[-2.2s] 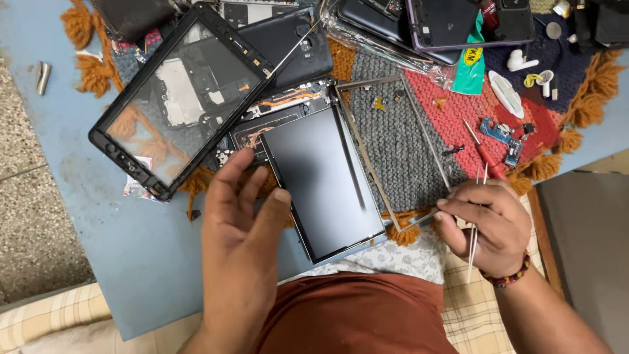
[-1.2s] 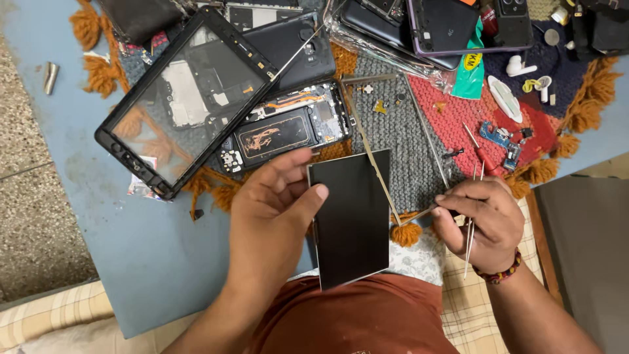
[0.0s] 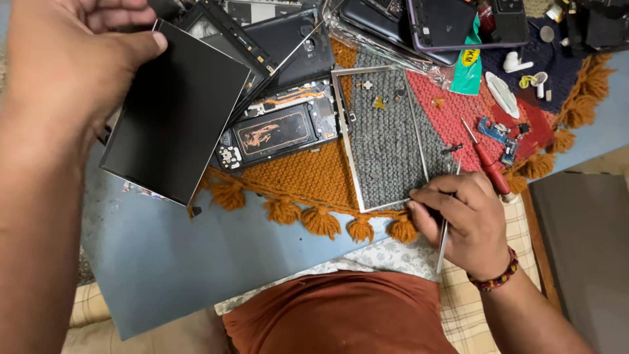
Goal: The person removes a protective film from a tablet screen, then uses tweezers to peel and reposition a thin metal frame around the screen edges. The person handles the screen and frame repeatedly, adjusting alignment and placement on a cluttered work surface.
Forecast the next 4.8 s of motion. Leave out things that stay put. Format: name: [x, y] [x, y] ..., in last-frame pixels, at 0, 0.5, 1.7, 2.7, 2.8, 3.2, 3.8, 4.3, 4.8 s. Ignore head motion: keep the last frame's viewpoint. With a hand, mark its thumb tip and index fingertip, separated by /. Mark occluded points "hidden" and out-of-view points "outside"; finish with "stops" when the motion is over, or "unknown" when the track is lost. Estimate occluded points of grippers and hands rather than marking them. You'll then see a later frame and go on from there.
metal tweezers: [446, 221] [485, 225] [471, 201] [476, 208] [476, 208] [468, 197] [453, 166] [460, 172] [459, 180]
left hand: [159, 41]/outside [369, 221]/[381, 195] [380, 214]/[385, 207] [383, 212]/[384, 208] [385, 211]/[384, 207] [385, 213]/[385, 203] stops
right hand: [411, 203]/[415, 194] [459, 200]/[452, 192] [435, 210]/[451, 205] [436, 212]/[451, 210] [436, 213]/[450, 206] [433, 210]/[441, 194] [428, 189]/[434, 176] [427, 196]/[434, 183] [414, 206]/[420, 204]

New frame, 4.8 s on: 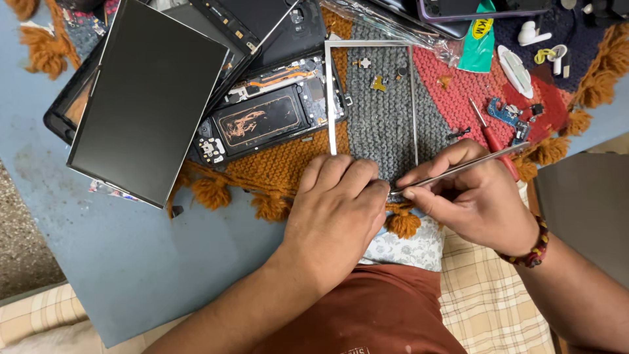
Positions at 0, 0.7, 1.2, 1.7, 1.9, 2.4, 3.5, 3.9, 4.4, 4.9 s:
metal tweezers: [460, 168] [454, 149] [449, 147] [449, 147] [446, 145] [477, 146] [471, 180] [468, 176] [462, 170] [448, 147]
right hand: [412, 197]/[418, 194] [420, 183]/[432, 159] [417, 180]/[431, 156] [414, 179]/[431, 158] [415, 179]/[429, 158] [439, 177]/[452, 156] [428, 198]/[450, 177] [424, 196]/[440, 177] [419, 193]/[431, 179] [417, 178]/[422, 167]

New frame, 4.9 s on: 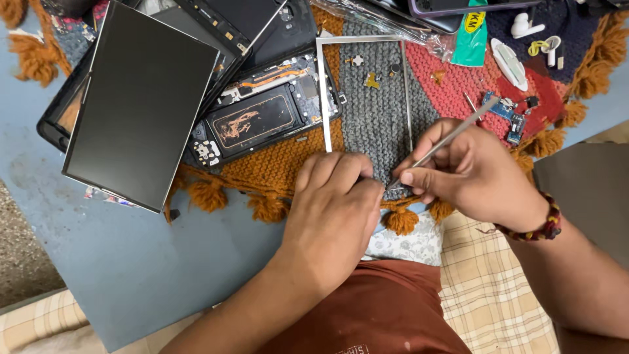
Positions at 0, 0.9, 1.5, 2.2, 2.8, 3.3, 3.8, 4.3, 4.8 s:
metal tweezers: [444, 141] [435, 132] [437, 134] [446, 143] [459, 140] [436, 124] [455, 127] [461, 137] [417, 120]
left hand: [377, 201]/[375, 198] [372, 192]/[375, 189] [369, 192]/[376, 190] [368, 196]/[378, 183] stops
right hand: [414, 173]/[418, 162] [405, 168]/[407, 160] [406, 167]/[412, 158] [422, 172]/[421, 158] [428, 171]/[430, 156] [406, 161]/[411, 156] [423, 167]/[425, 156] [428, 168]/[432, 154] [396, 167]/[407, 150]

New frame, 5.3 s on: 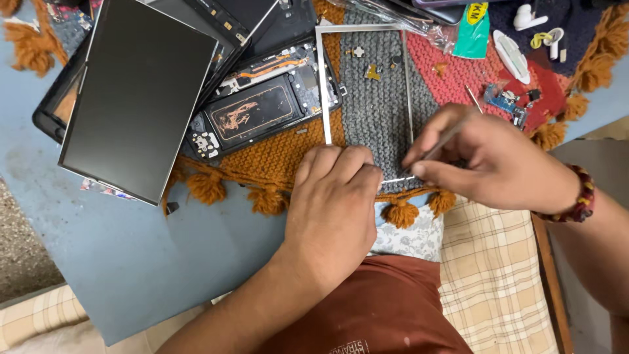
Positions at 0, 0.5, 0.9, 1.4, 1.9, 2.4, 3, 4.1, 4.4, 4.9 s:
metal tweezers: [437, 146] [489, 152] [481, 142] [431, 109] [484, 181] [486, 168] [453, 124] [458, 164] [471, 173] [474, 182]
left hand: [367, 191]/[378, 180] [369, 192]/[379, 179] [368, 191]/[379, 180] [373, 196]/[394, 182] [375, 198]/[392, 176] [385, 195]/[395, 175] [383, 192]/[392, 181] [376, 191]/[387, 175] [361, 197]/[385, 156] [354, 194]/[380, 153]
right hand: [422, 172]/[423, 151] [442, 177]/[454, 160] [436, 171]/[446, 158] [401, 155]/[414, 138] [433, 192]/[450, 180] [440, 185]/[460, 169] [415, 162]/[431, 156] [427, 185]/[441, 173] [427, 189]/[443, 172] [422, 194]/[438, 179]

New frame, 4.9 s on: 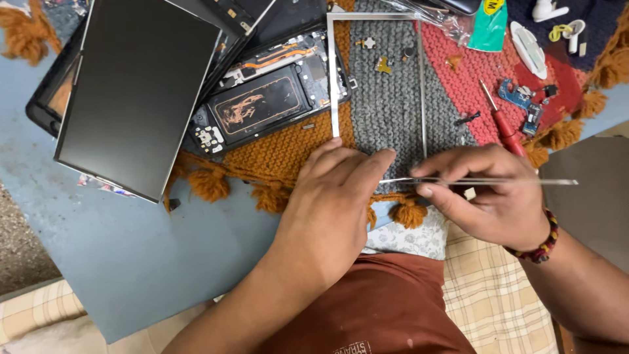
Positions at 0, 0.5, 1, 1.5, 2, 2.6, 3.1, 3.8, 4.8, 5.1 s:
metal tweezers: [486, 181] [475, 164] [425, 110] [433, 115] [482, 135] [546, 144] [523, 176] [505, 199] [490, 139] [502, 176]
left hand: [359, 192]/[388, 150] [360, 195]/[389, 152] [356, 192]/[388, 155] [356, 190]/[384, 153] [349, 195]/[388, 149] [342, 191]/[373, 159] [384, 198]/[395, 181] [384, 184]/[385, 183] [379, 191]/[382, 187] [382, 189]/[383, 186]
right hand: [430, 193]/[448, 177] [422, 182]/[434, 170] [395, 157]/[406, 147] [397, 164]/[400, 145] [427, 173]/[436, 157] [480, 169]/[492, 155] [462, 185]/[477, 173] [452, 196]/[474, 190] [448, 174]/[456, 152] [447, 192]/[463, 178]

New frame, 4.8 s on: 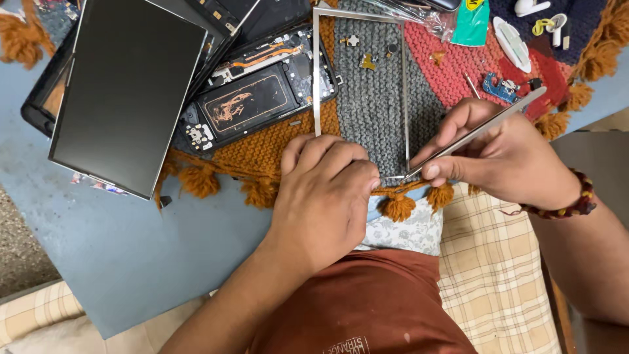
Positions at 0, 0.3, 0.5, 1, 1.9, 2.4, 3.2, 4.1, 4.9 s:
black tablet display panel: [128, 88] [128, 88] [128, 88] [128, 88] [128, 88] [128, 88] [128, 88] [128, 88] [127, 64]
thin rectangular metal frame: [362, 95] [361, 95] [360, 95] [361, 95] [364, 98] [379, 100] [366, 157] [406, 139] [400, 129]
metal tweezers: [476, 133] [487, 168] [487, 173] [461, 125] [500, 123] [529, 170] [556, 149] [519, 120] [521, 115]
left hand: [368, 184]/[370, 181] [370, 183]/[371, 180] [371, 183]/[372, 180] [367, 183]/[372, 179] [367, 186]/[372, 181] [376, 194]/[377, 185] [293, 229]/[305, 210] [219, 198]/[214, 180] [163, 139]/[55, 43]
right hand: [436, 167]/[444, 146] [435, 185]/[450, 171] [435, 187]/[453, 175] [421, 164]/[436, 154] [451, 162]/[463, 142] [488, 189]/[505, 171] [513, 149]/[506, 149] [493, 142]/[494, 129] [486, 136]/[485, 127]

